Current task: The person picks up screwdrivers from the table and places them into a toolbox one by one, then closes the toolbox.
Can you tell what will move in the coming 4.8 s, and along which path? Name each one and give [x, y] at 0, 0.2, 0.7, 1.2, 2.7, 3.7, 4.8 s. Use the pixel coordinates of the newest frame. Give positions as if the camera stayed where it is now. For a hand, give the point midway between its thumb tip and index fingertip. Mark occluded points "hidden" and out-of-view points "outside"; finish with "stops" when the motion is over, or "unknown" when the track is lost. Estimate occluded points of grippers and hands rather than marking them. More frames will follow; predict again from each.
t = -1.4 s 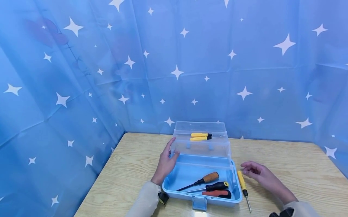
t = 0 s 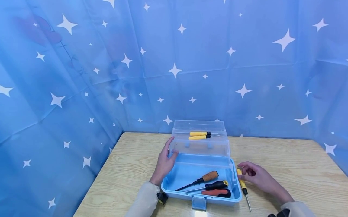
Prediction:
yellow-handled screwdriver: [243, 183] [242, 183] [244, 184] [245, 183] [250, 175] [251, 165] [252, 152]
right hand: [243, 171] [242, 172] [242, 173] [243, 172] [249, 163] [252, 158] [253, 147]

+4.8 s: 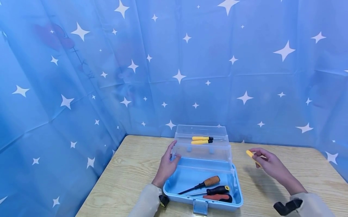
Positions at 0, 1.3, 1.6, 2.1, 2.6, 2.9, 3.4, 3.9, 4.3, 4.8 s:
yellow-handled screwdriver: [253, 157] [246, 147] [241, 142] [231, 138] [225, 135] [220, 133] [213, 133] [206, 133] [200, 134] [196, 135]
right hand: [255, 152] [249, 144] [245, 141] [235, 137] [229, 135] [225, 133] [217, 134] [210, 134] [204, 134] [201, 135]

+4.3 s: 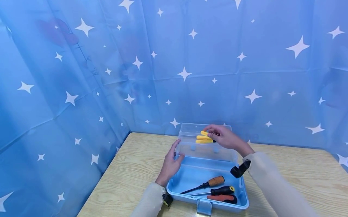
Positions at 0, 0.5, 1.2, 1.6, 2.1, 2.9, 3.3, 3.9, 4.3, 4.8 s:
yellow-handled screwdriver: [206, 134] [202, 135] [201, 138] [202, 139] [202, 139] [203, 139] [209, 142] stops
right hand: [209, 133] [206, 135] [204, 138] [204, 139] [205, 140] [206, 140] [207, 139] [219, 134] [236, 132] [246, 139]

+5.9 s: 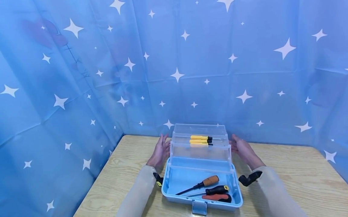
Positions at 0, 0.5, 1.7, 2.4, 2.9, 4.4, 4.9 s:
blue toolbox with clear lid: [202, 166] [201, 164] [201, 159] [202, 161] [202, 165] [202, 171] [202, 170]
left hand: [169, 134] [167, 130] [165, 127] [163, 131] [163, 136] [164, 156] [164, 156]
right hand: [237, 136] [237, 130] [242, 126] [248, 134] [249, 142] [253, 162] [251, 163]

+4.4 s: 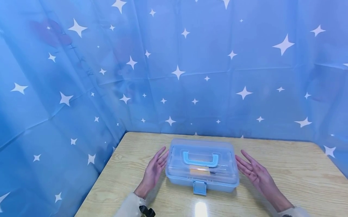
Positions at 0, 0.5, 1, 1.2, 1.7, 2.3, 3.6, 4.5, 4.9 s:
left hand: [165, 151] [165, 152] [173, 151] [179, 150] [194, 146] [198, 149] [198, 149] unknown
right hand: [252, 157] [250, 158] [239, 158] [228, 163] [207, 175] [197, 191] [199, 197] [201, 184] [199, 181]

